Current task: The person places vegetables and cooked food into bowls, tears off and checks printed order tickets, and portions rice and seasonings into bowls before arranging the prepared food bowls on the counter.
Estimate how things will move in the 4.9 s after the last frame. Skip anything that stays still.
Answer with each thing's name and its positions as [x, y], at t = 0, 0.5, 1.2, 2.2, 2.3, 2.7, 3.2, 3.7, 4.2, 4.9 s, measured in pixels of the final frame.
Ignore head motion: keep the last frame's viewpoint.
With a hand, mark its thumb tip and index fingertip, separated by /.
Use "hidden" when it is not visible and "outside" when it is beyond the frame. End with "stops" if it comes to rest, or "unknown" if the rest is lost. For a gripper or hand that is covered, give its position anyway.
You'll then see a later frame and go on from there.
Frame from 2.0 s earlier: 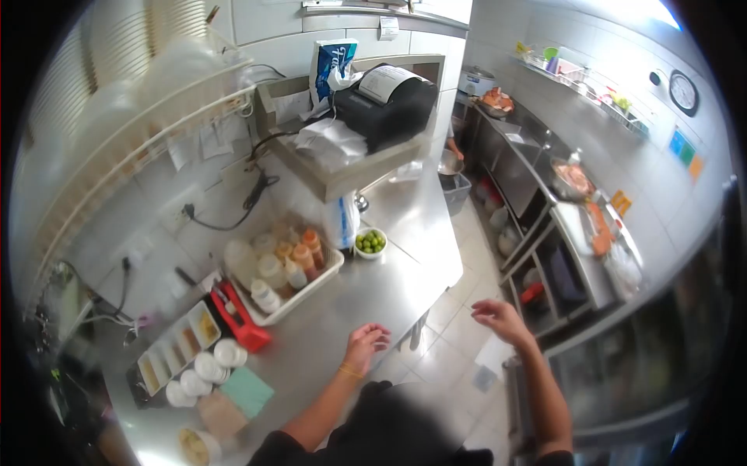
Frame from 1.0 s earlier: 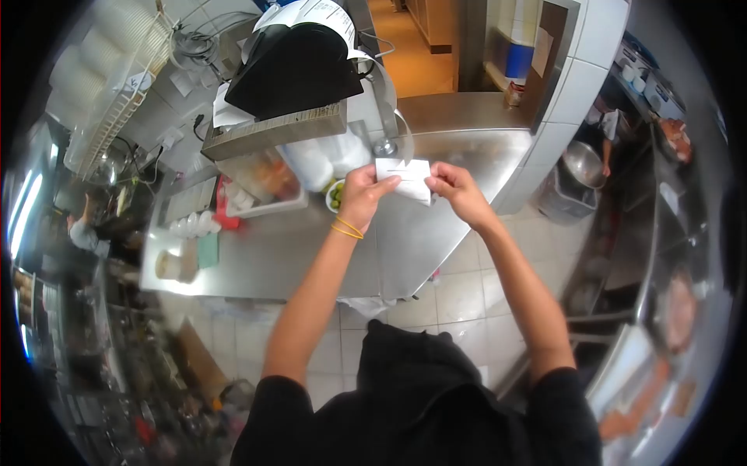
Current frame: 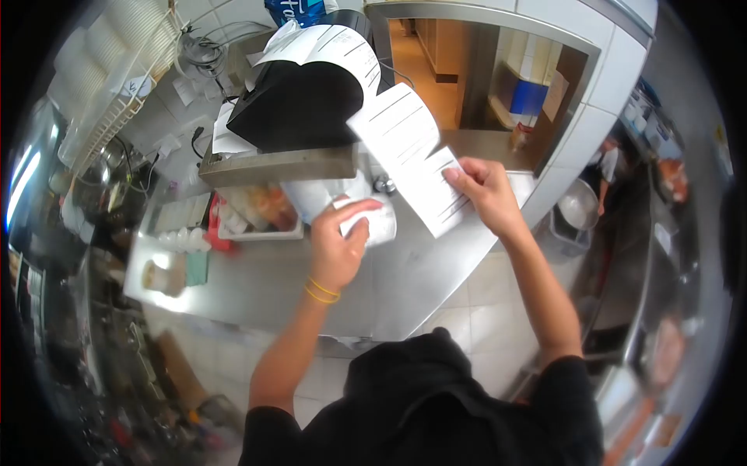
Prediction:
bunch of printed order tickets: [371, 221] [433, 171] [395, 127] [418, 173] [418, 175] [411, 182] [395, 189] [447, 163] [444, 162] [475, 146]
printed order ticket: [438, 192] [486, 182] [497, 169] [403, 150] [404, 148] [406, 142] stops
printed order ticket: hidden hidden hidden hidden hidden hidden hidden [457, 261] [475, 240] [495, 179]
left hand: [369, 218]/[377, 201] [434, 138]/[422, 148] [407, 122]/[388, 117] [426, 198]/[424, 199] [425, 195]/[423, 194] [422, 194]/[416, 195] [409, 218]/[402, 209] [441, 154]/[445, 156] [424, 149]/[425, 148] [446, 140]/[449, 144]
right hand: [448, 167]/[443, 175] [484, 158]/[478, 172] [492, 148]/[488, 151] [398, 136]/[400, 136] [396, 136]/[399, 136] [418, 141]/[415, 143] [442, 152]/[438, 147] [459, 105]/[459, 98] [470, 220]/[462, 222] [479, 148]/[477, 162]

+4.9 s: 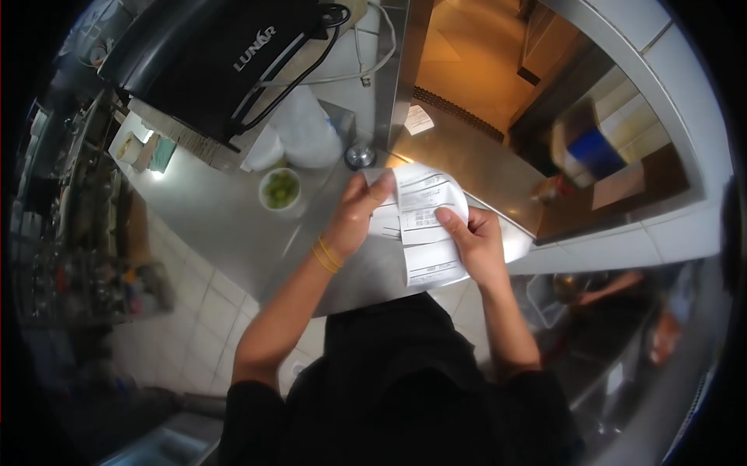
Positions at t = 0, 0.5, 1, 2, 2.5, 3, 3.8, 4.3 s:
bunch of printed order tickets: [414, 216] [426, 177] [350, 170] [328, 264] [213, 333] [144, 297] [76, 243] [64, 207]
printed order ticket: [434, 262] [450, 230] [463, 181] [413, 137] [413, 137] [413, 137] hidden hidden
printed order ticket: hidden hidden hidden hidden hidden hidden [75, 241] [64, 205]
left hand: [390, 175]/[404, 177] [419, 152]/[421, 143] [334, 156]/[327, 148] [323, 258]/[317, 249] [207, 329]/[199, 321] [155, 324]/[153, 316] [72, 248]/[76, 240] [63, 213]/[68, 209]
right hand: [443, 207]/[433, 220] [460, 221]/[449, 222] [468, 156]/[467, 165] [368, 221]/[368, 220] unknown

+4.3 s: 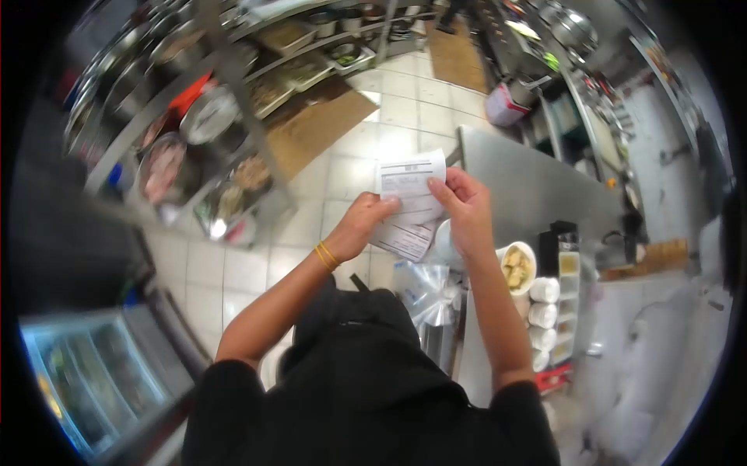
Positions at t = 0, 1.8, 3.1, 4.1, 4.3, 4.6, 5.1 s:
bunch of printed order tickets: [411, 200] hidden [471, 31] outside outside outside hidden
printed order ticket: [412, 182] hidden [704, 154] hidden hidden hidden hidden

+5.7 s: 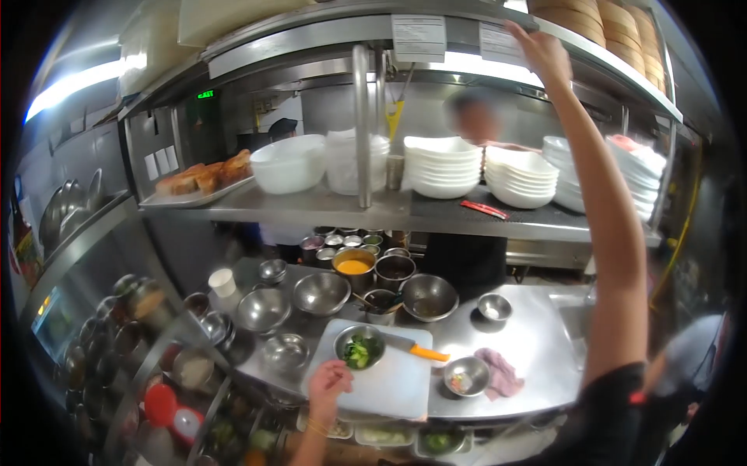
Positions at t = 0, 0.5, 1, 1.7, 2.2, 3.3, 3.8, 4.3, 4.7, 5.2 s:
steel mixing bowl: [215, 329] [215, 329] [215, 329] [215, 329] [212, 321] [269, 420] hidden hidden hidden hidden
left hand: [345, 377]/[341, 363] [292, 420]/[288, 409] [235, 464]/[232, 459] [220, 438]/[219, 434] [210, 420]/[208, 415] [257, 426]/[260, 421] unknown
right hand: [518, 28]/[529, 37] [418, 61]/[426, 64] [329, 124]/[336, 124] [234, 300]/[235, 296] [220, 305]/[223, 303] [310, 414]/[310, 411] unknown

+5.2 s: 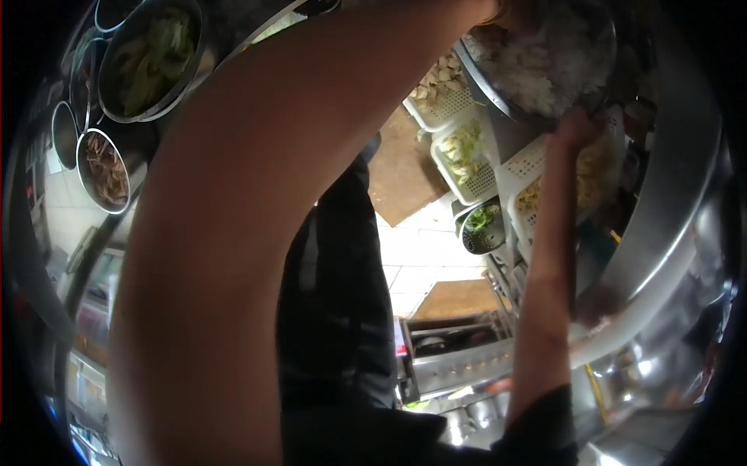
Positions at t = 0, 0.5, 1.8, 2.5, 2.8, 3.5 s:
steel mixing bowl: hidden [562, 54] [559, 26] [575, 25] [553, 14] [565, 25]
left hand: [520, 11]/outside [521, 6]/outside outside [528, 12]/[530, 16] [520, 22]/[524, 25] [520, 12]/[525, 21]
right hand: [581, 102]/[596, 96] [634, 116]/[622, 89] [624, 50]/[611, 28] [634, 86]/[618, 44] [578, 14]/[592, 6] [653, 92]/[626, 55]

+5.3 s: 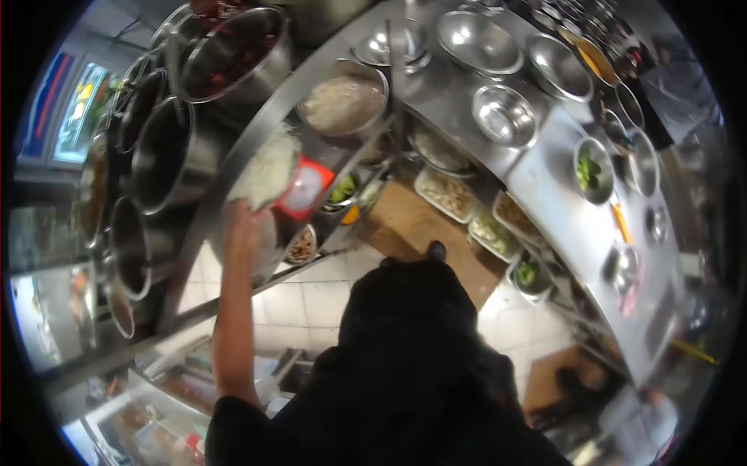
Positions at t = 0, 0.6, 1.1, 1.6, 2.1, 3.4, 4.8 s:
steel mixing bowl: [267, 170] [266, 165] [263, 162] [600, 242] [656, 277] stops
small steel bowl: [656, 224] [656, 224] [656, 224] [656, 224] [656, 224] [668, 330] [692, 349]
left hand: [258, 195]/[257, 189] [251, 196]/[257, 188] [237, 194]/[241, 185] [580, 253]/[582, 230] [652, 283]/[652, 280] [663, 327]/[663, 325] [653, 348]/[655, 345]
right hand: [480, 313]/[479, 307] [473, 303]/[469, 296] [475, 306]/[475, 290] [539, 331]/[540, 321] [585, 393]/[586, 389] [684, 311]/[687, 303] [682, 349]/[685, 344]

